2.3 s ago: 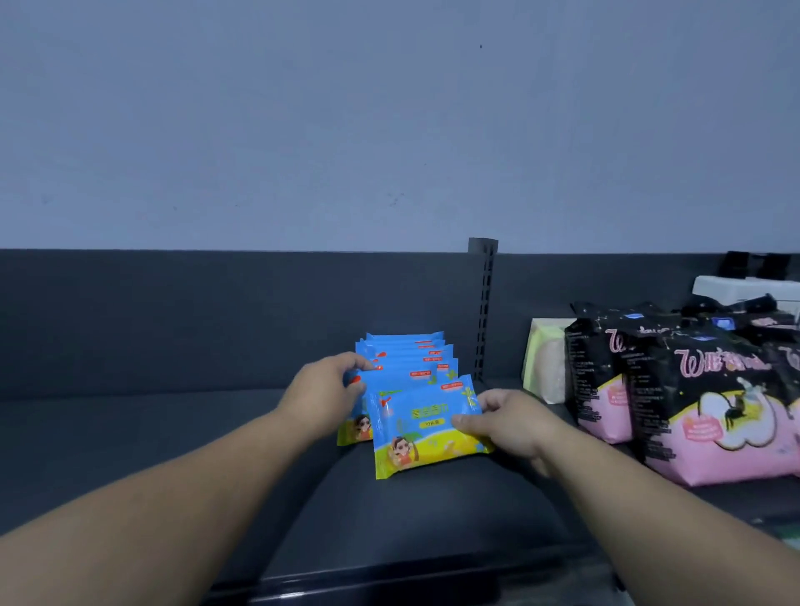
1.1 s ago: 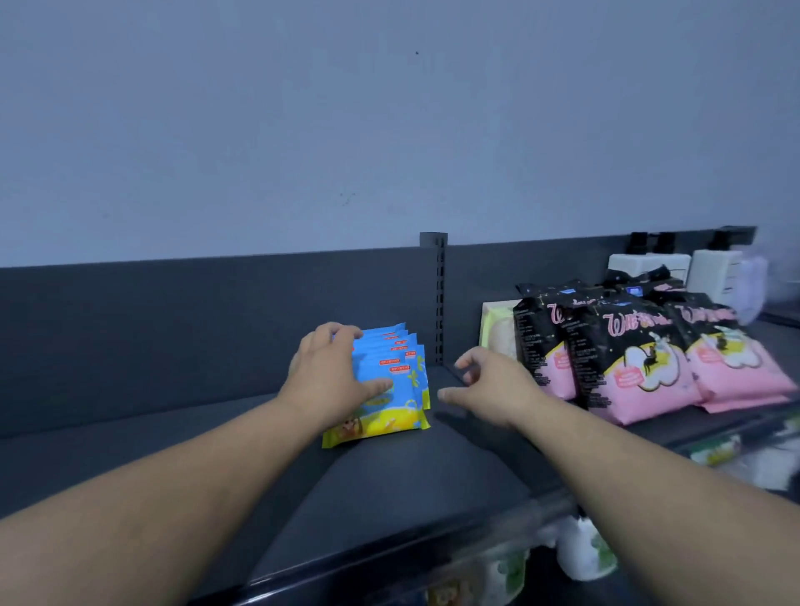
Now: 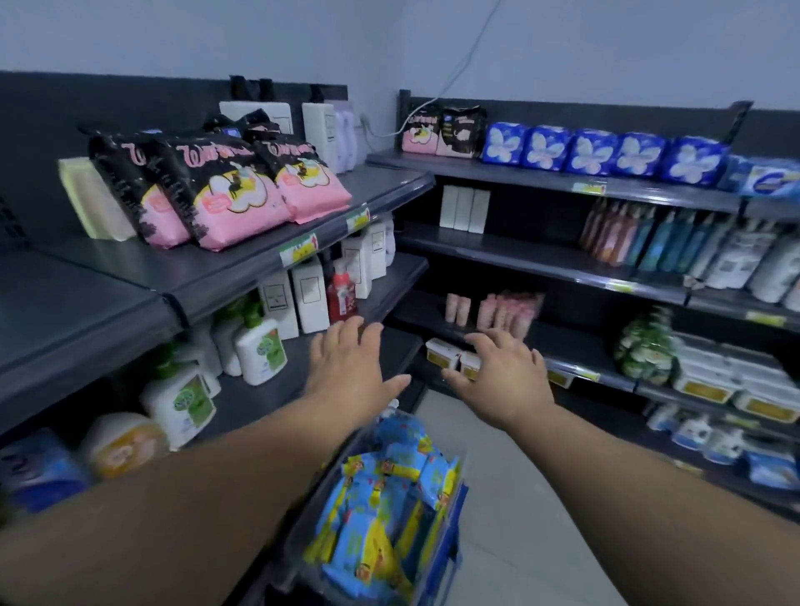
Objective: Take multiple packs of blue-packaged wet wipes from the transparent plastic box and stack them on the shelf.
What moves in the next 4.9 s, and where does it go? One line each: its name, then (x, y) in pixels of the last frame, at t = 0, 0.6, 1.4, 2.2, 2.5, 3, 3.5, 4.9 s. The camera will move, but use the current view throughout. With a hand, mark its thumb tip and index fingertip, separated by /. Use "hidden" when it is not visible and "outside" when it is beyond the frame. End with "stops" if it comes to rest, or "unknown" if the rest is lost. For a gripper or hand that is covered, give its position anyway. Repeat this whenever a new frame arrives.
blue and yellow wet wipes pack: hidden (437, 480) (437, 480) (428, 468) (436, 472) (435, 454) (390, 384) outside
blue and yellow wet wipes pack: hidden hidden (405, 455) (397, 451) (403, 461) (393, 449) (340, 394) outside
left hand: (411, 366)/(378, 313) (450, 413)/(419, 376) (423, 514)/(406, 512) (400, 448)/(392, 443) (403, 459)/(387, 439) (388, 439)/(378, 435) (325, 389)/(319, 370) outside
right hand: (443, 364)/(465, 330) (490, 413)/(496, 387) (436, 496)/(441, 475) (430, 462)/(429, 456) (439, 468)/(438, 460) (440, 448)/(439, 436) (406, 379)/(400, 364) outside

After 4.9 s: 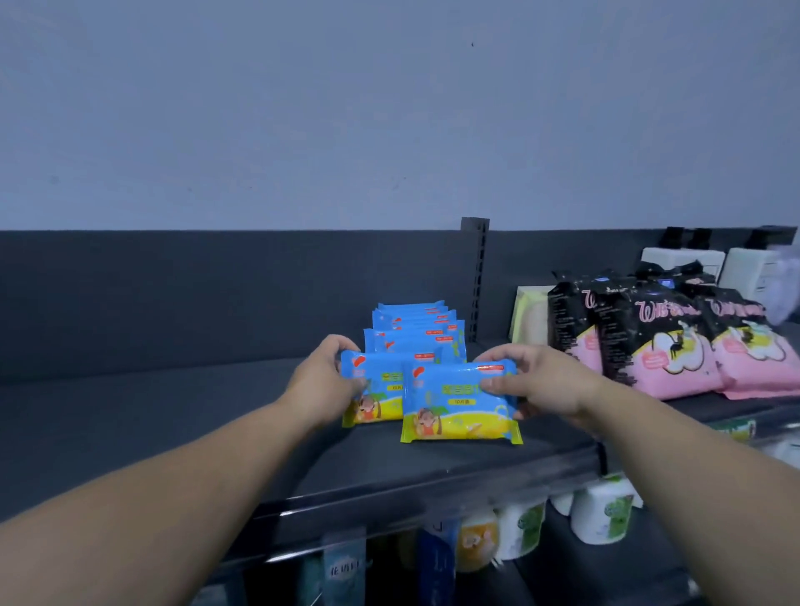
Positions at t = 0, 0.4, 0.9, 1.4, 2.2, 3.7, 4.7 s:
blue and yellow wet wipes pack: (460, 402) (438, 397) stops
blue and yellow wet wipes pack: (381, 386) (407, 361) (423, 362) stops
left hand: (362, 378)/(359, 359) (403, 351)/(384, 343) (419, 375)/(388, 333) (549, 480)/(525, 404) outside outside outside
right hand: (480, 387)/(474, 368) (458, 376)/(462, 360) (462, 376)/(466, 349) (582, 473)/(610, 434) outside outside outside

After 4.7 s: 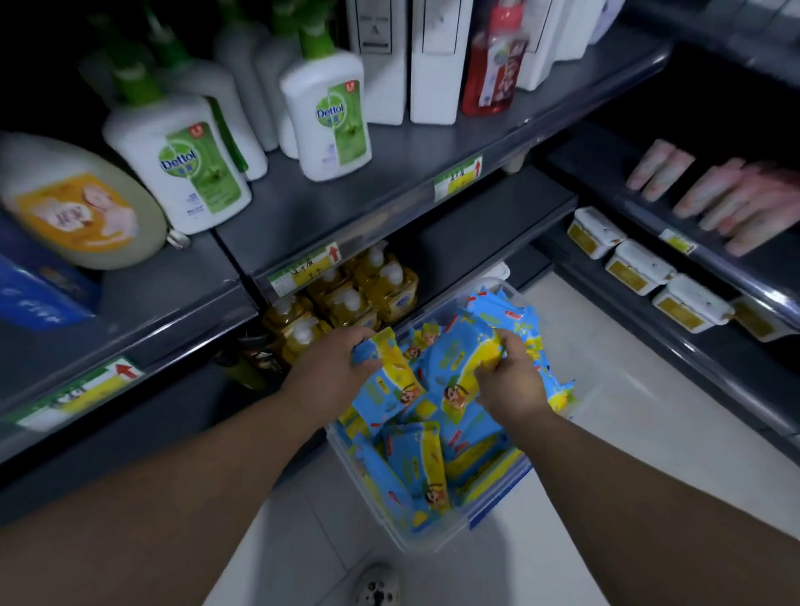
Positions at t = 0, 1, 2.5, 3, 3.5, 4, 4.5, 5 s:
blue and yellow wet wipes pack: (385, 379) outside outside outside outside outside outside outside

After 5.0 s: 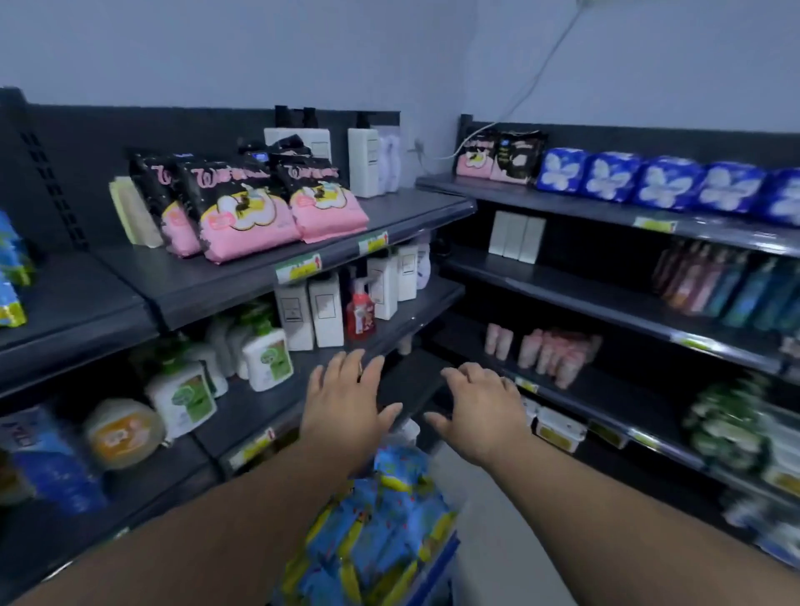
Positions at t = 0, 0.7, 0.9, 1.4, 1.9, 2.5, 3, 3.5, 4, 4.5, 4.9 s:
blue and yellow wet wipes pack: hidden hidden (369, 541) (369, 541) (360, 539) (393, 533) (370, 481) (312, 399) (63, 383) outside outside
blue and yellow wet wipes pack: hidden hidden hidden (342, 600) (342, 600) outside (331, 508) (282, 433) outside outside outside
left hand: (403, 392)/(380, 344) (396, 528)/(368, 494) (367, 555)/(342, 520) (325, 590)/(338, 565) (350, 525)/(346, 519) (343, 598)/(327, 575) (334, 493)/(320, 491) (272, 417)/(251, 391) outside outside outside
right hand: (423, 404)/(441, 363) (441, 524)/(448, 489) (417, 547)/(423, 513) (381, 559)/(386, 529) (365, 545)/(370, 527) (400, 536)/(406, 531) (385, 472)/(370, 457) (296, 426)/(300, 415) (44, 368)/(58, 346) outside outside

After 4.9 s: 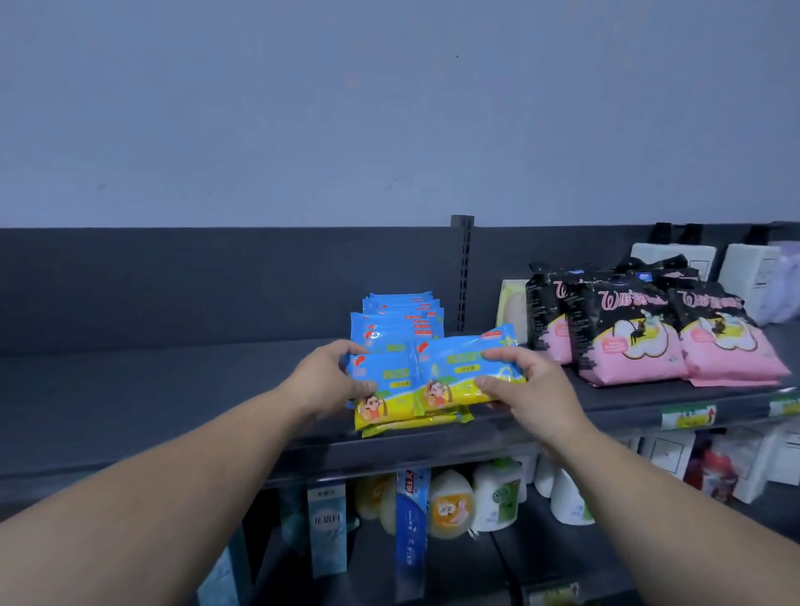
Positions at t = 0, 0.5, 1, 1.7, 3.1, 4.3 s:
blue and yellow wet wipes pack: (469, 370) (452, 376) (432, 385) (440, 397) (463, 370) (463, 370)
blue and yellow wet wipes pack: (388, 387) (390, 371) (378, 380) (391, 369) (425, 371) (425, 371)
left hand: (374, 389)/(370, 362) (372, 368)/(357, 331) (382, 350)/(389, 358) (392, 362)/(362, 307) (613, 432)/(585, 355) outside
right hand: (475, 381)/(480, 359) (462, 386)/(481, 364) (434, 400)/(448, 336) (423, 391)/(450, 304) (622, 439)/(665, 406) outside

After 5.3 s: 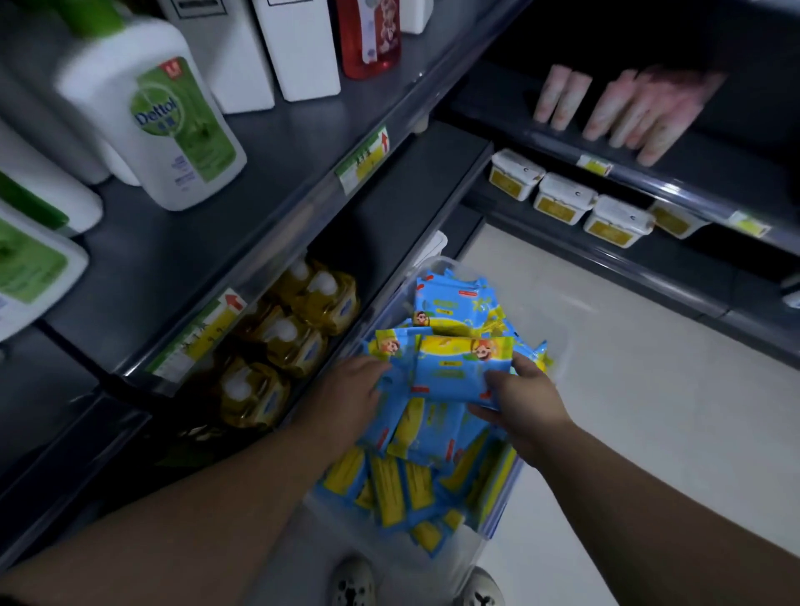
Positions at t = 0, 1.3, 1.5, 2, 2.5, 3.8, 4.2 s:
blue and yellow wet wipes pack: (460, 367) (465, 386) (463, 378) (419, 307) hidden hidden hidden
blue and yellow wet wipes pack: (382, 410) (361, 421) (367, 385) (127, 415) hidden hidden hidden
left hand: (382, 381)/(393, 349) (367, 401)/(373, 367) (352, 363)/(347, 349) outside unknown
right hand: (484, 378)/(483, 356) (483, 394)/(482, 386) (491, 343)/(484, 347) (430, 380)/(387, 172) unknown

